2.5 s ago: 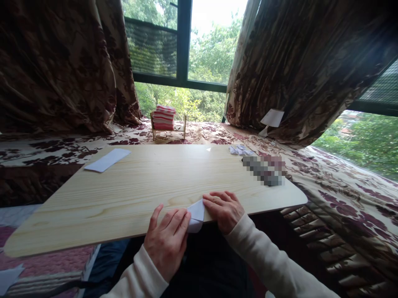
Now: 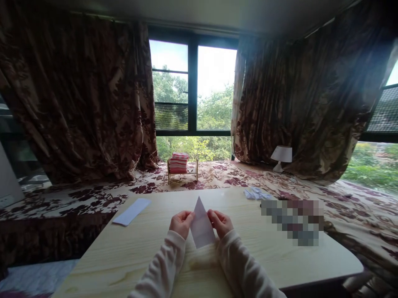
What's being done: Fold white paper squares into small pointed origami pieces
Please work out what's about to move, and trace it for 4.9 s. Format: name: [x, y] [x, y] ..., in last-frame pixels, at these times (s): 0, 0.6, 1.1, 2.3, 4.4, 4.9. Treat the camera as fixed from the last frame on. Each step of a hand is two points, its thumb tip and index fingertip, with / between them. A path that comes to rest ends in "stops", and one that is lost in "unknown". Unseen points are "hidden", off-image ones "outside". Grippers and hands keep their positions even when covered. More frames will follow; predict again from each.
white folded origami paper: [201, 224] [204, 235] [202, 240] [201, 239] [203, 235] [203, 235]
left hand: [196, 214]/[196, 218] [199, 218]/[200, 223] [197, 219]/[198, 225] [198, 217]/[197, 218] [197, 216]/[200, 221] [201, 220]/[201, 221]
right hand: [208, 213]/[205, 218] [204, 218]/[203, 221] [202, 223]/[201, 221] [203, 223]/[198, 223] [207, 220]/[200, 219] [207, 220]/[203, 216]

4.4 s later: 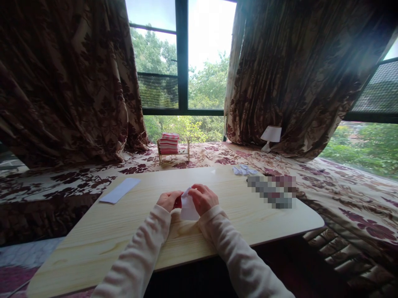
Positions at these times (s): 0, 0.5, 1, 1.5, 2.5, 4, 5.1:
left hand: [183, 191]/[186, 195] [188, 194]/[188, 195] [185, 194]/[187, 198] [187, 194]/[190, 195] stops

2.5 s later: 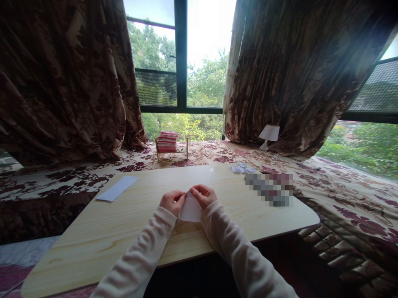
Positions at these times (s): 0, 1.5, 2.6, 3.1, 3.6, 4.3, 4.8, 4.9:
white folded origami paper: [190, 208] [188, 202] [190, 207] [191, 205] [192, 207] [192, 208] [189, 199] [189, 201]

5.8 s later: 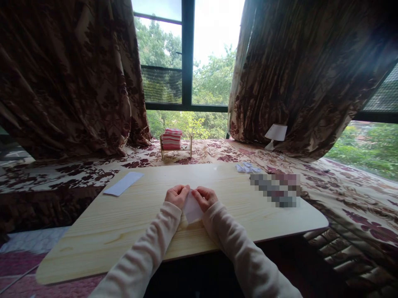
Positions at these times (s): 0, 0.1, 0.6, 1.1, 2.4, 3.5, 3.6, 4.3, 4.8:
white folded origami paper: [193, 207] [193, 207] [195, 201] [196, 197] [195, 194] [189, 198] stops
right hand: [193, 191]/[196, 200] [192, 190]/[196, 200] [197, 186]/[202, 197] [199, 184]/[201, 194] [196, 189]/[201, 186] [194, 198]/[186, 192] stops

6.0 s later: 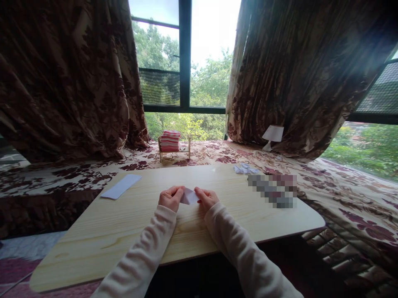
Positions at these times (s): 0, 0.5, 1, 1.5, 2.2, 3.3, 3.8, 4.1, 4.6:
white folded origami paper: [188, 196] [189, 197] [189, 198] [189, 198] [187, 192] [196, 193] [201, 200] [203, 200] [195, 189]
left hand: [185, 188]/[187, 190] [186, 188]/[188, 191] [187, 188]/[188, 190] [187, 188]/[188, 191] [180, 184]/[180, 185] [194, 194]/[195, 197] [199, 199]/[199, 204] [201, 200]/[202, 206] [190, 189]/[190, 194]
right hand: [195, 188]/[191, 196] [192, 192]/[190, 193] [193, 191]/[191, 194] [193, 191]/[192, 195] [201, 183]/[198, 188] [195, 189]/[194, 193] [198, 188]/[199, 192] [204, 182]/[204, 185] [196, 189]/[195, 194]

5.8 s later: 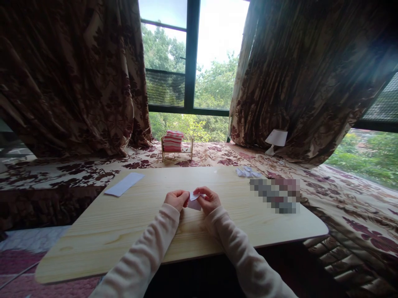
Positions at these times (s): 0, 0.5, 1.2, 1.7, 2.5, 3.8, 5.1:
left hand: [190, 192]/[189, 200] [192, 191]/[190, 197] [193, 195]/[193, 193] [196, 195]/[196, 197] [194, 193]/[194, 199] [198, 196]/[197, 205] [192, 190]/[191, 197]
right hand: [197, 196]/[194, 195] [198, 197]/[193, 194] [196, 193]/[194, 189] [200, 189]/[198, 187] [199, 190]/[196, 190] [199, 190]/[198, 193] [193, 194]/[194, 199]

